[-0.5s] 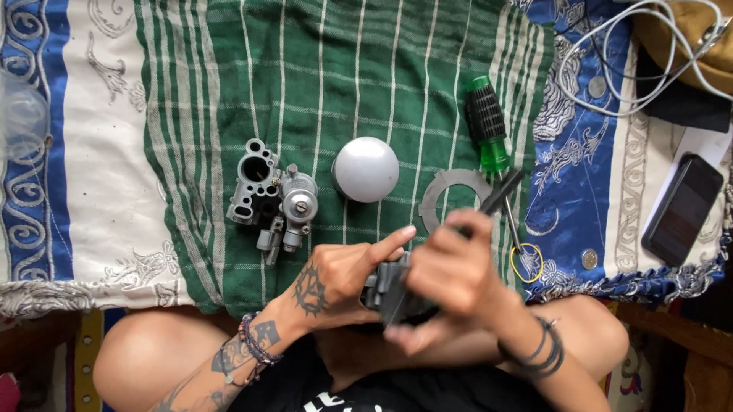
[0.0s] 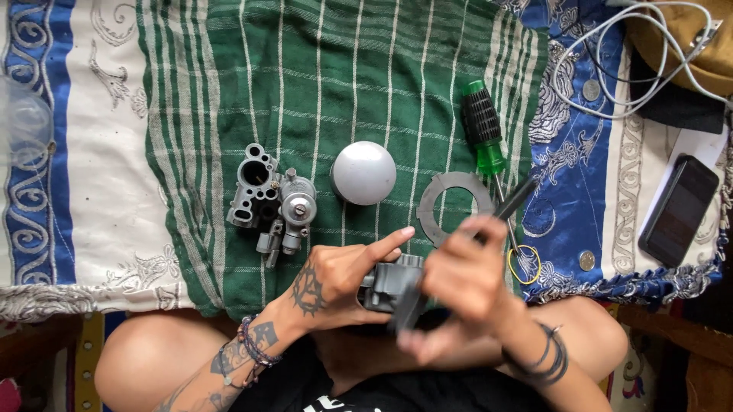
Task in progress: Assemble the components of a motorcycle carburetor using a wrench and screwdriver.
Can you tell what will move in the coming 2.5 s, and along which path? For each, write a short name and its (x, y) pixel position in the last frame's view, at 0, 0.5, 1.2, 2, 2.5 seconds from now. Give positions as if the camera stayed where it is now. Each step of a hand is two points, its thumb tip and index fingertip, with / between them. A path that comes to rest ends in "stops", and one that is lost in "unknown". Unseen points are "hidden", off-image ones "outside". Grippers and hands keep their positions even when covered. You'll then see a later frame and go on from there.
gray metal carburetor body: (395, 285) (392, 277) (393, 250) (389, 263) (388, 249)
long dark metal wrench: (470, 244) (475, 221) (450, 266) (467, 298) (449, 251)
left hand: (401, 313)/(407, 231) (405, 312)/(407, 233) (400, 275)/(395, 216) (401, 292)/(410, 234) (402, 272)/(404, 218)
right hand: (406, 332)/(435, 301) (428, 291)/(450, 249) (408, 287)/(444, 262) (374, 292)/(416, 300) (425, 276)/(424, 240)

